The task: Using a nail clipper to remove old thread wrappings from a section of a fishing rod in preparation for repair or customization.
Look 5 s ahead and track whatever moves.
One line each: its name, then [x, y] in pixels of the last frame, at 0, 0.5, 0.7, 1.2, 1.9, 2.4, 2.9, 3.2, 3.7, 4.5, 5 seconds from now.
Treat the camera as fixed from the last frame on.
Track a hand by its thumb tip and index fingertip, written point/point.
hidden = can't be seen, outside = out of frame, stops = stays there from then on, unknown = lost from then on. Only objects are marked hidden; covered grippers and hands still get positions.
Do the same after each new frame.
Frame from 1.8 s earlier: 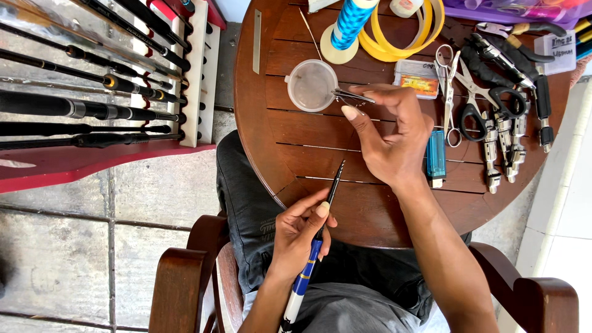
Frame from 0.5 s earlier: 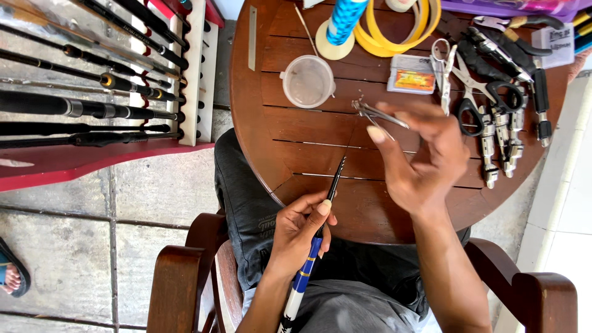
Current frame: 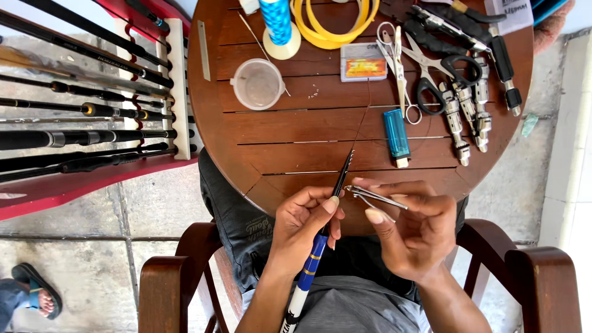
blue, white and black telescopic fishing rod: [320, 241] [330, 242] stops
right hand: [376, 215]/[405, 206] [378, 225]/[409, 215] [375, 226]/[406, 215] [369, 223]/[376, 211] [366, 221]/[370, 210] [367, 219]/[388, 210] [367, 220]/[395, 214] [366, 221]/[390, 210] [370, 222]/[401, 212] [369, 217]/[397, 209] [375, 224]/[406, 212]

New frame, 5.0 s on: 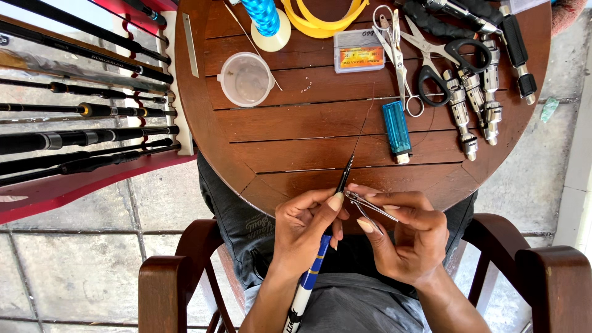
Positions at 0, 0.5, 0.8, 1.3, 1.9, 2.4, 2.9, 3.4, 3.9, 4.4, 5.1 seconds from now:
blue, white and black telescopic fishing rod: [325, 241] [324, 243] [324, 243] [324, 243] [321, 242] [316, 237] [317, 255] [293, 267] [282, 257] [277, 239] [277, 233]
silver nail clipper: [370, 206] [372, 208] [373, 208] [376, 208] [387, 209] [379, 208] [372, 207] [365, 206] [347, 119] [327, 83] [324, 80]
left hand: [338, 199]/[346, 195] [338, 200]/[346, 196] [338, 201]/[346, 196] [338, 200]/[346, 196] [338, 205]/[346, 190] [308, 184]/[335, 172] [331, 215]/[336, 203] [302, 229]/[308, 200] [289, 221]/[292, 193] [281, 202]/[283, 173] [281, 196]/[283, 168]
right hand: [366, 227]/[398, 216] [366, 229]/[399, 218] [367, 229]/[401, 217] [368, 227]/[403, 219] [386, 224]/[406, 206] [325, 203]/[322, 210] [336, 190]/[338, 204] [342, 194]/[351, 200] [350, 113]/[348, 112] [329, 94]/[344, 77] [324, 89]/[339, 74]

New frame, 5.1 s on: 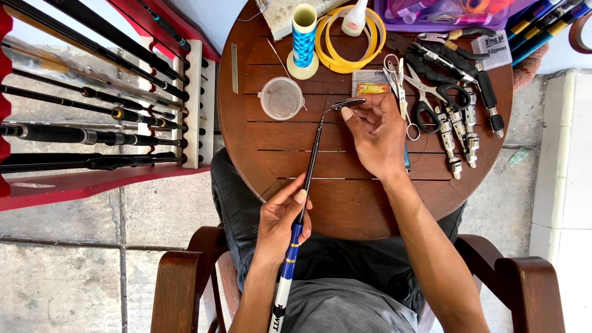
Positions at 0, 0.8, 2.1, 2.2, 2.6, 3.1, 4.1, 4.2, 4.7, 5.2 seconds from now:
blue, white and black telescopic fishing rod: [297, 230] [299, 230] [308, 231] [308, 231] [308, 231] [308, 232] [335, 246] [337, 247] stops
silver nail clipper: [348, 104] [354, 104] [302, 103] [303, 102] [302, 103] [302, 103] [391, 208] [393, 210] [390, 216] [384, 217]
left hand: [303, 197]/[305, 174] [306, 196]/[308, 174] [317, 196]/[320, 175] [317, 196]/[320, 175] [317, 196]/[320, 175] [316, 196]/[319, 175] [351, 210]/[356, 207] [356, 214]/[355, 207] [357, 212]/[364, 207] [355, 215]/[363, 206]
right hand: [347, 111]/[360, 101] [356, 110]/[369, 101] [302, 112]/[315, 104] [302, 112]/[314, 105] [301, 112]/[312, 104] [301, 113]/[313, 105] [391, 224]/[412, 218] [393, 226]/[414, 220] [387, 230]/[392, 211] [379, 230]/[379, 218]

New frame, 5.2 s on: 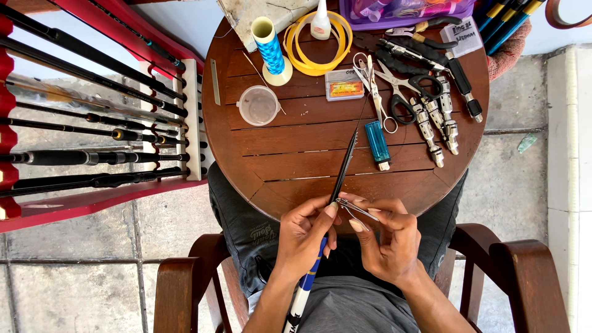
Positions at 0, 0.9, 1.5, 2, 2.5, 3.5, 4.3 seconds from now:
left hand: [333, 209]/[341, 200] [335, 210]/[342, 199] [335, 208]/[342, 199] [335, 209]/[343, 201] [335, 208]/[344, 202] [335, 207]/[344, 203] [308, 192]/[336, 186]
right hand: [354, 221]/[354, 211] [359, 225]/[378, 215] [358, 224]/[374, 211] [358, 225]/[379, 215] [359, 226]/[377, 210] [363, 227]/[385, 213] [321, 210]/[322, 228]

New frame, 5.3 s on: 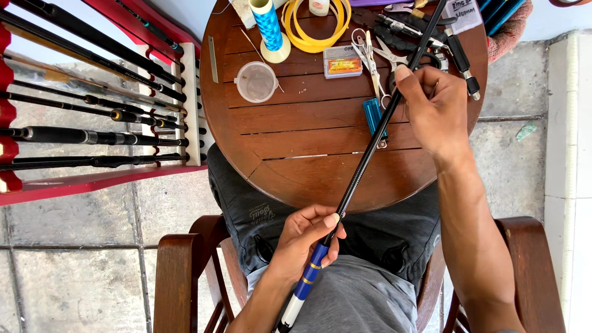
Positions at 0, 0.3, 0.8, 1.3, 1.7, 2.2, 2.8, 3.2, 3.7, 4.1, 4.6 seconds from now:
blue, white and black telescopic fishing rod: [331, 231] [327, 227] [314, 224] [314, 225] [314, 226] [314, 224] [298, 217] [285, 210] [281, 205] stops
silver nail clipper: hidden hidden [359, 179] [378, 127] [371, 145] [369, 152] [358, 145] [331, 96] [318, 78] [313, 81] [313, 82]
left hand: [335, 219]/[340, 216] [330, 202]/[339, 206] [320, 186]/[330, 192] [324, 192]/[330, 178] [324, 192]/[329, 175] [320, 186]/[329, 182] [305, 178]/[312, 173] [289, 170]/[296, 166] [285, 165]/[293, 163] stops
right hand: [400, 70]/[409, 103] [369, 107]/[385, 139] [329, 168]/[335, 190] [354, 114]/[348, 120] [347, 140]/[342, 144] [343, 144]/[336, 149] [337, 137]/[340, 137] [327, 87]/[325, 95] [313, 89]/[326, 73] [309, 90]/[321, 77] [311, 91]/[321, 78]

